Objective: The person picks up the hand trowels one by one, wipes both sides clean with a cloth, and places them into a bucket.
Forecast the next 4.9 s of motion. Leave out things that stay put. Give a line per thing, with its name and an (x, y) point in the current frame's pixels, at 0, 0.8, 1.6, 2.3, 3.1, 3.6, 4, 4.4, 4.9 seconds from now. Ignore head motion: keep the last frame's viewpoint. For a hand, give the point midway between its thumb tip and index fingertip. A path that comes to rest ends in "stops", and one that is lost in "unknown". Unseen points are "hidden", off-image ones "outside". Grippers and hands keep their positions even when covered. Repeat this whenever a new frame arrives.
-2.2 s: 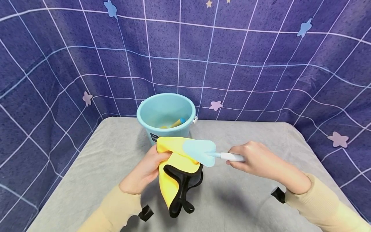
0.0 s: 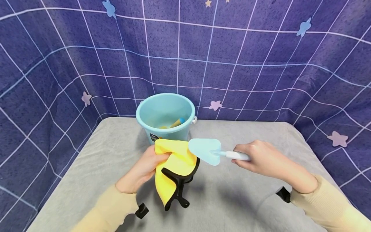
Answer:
light blue hand trowel with white handle: (216, 153) (207, 152) (206, 155) (208, 156) (211, 157) (213, 158) (214, 158) (215, 158) (216, 154)
yellow cloth with black trim: (175, 170) (196, 174) (197, 174) (190, 172) (179, 170) (171, 169) (167, 168) (162, 167) (164, 170)
left hand: (170, 153) (192, 154) (193, 153) (183, 155) (174, 152) (164, 153) (159, 153) (155, 152) (158, 156)
right hand: (231, 161) (222, 159) (220, 162) (223, 163) (226, 164) (227, 164) (228, 164) (230, 164) (232, 162)

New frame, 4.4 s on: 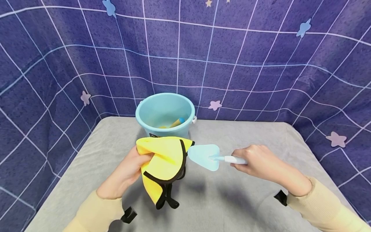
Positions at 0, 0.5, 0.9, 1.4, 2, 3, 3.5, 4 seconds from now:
light blue hand trowel with white handle: (215, 158) (216, 154) (213, 151) (209, 152) (206, 151) (206, 153) (209, 154) (212, 154)
yellow cloth with black trim: (162, 167) (164, 170) (172, 169) (182, 170) (196, 173) (195, 173) (188, 171) (182, 169)
left hand: (154, 152) (158, 156) (167, 154) (178, 155) (191, 153) (189, 153) (183, 153) (177, 152)
right hand: (230, 164) (231, 162) (228, 159) (225, 159) (222, 158) (220, 160) (223, 161) (225, 162)

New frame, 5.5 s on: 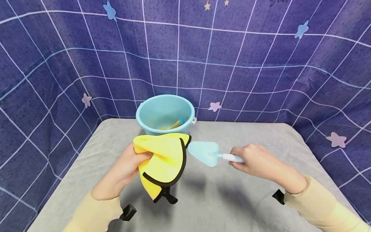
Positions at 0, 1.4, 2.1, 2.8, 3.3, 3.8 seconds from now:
light blue hand trowel with white handle: (214, 155) (189, 114) (174, 110) (163, 113) (162, 118) (162, 122)
yellow cloth with black trim: (162, 164) (116, 132) (117, 135) (123, 139) (126, 140) (127, 140)
left hand: (153, 149) (102, 125) (106, 125) (112, 130) (114, 134) (115, 137)
right hand: (228, 162) (202, 121) (187, 116) (171, 116) (169, 119) (165, 121)

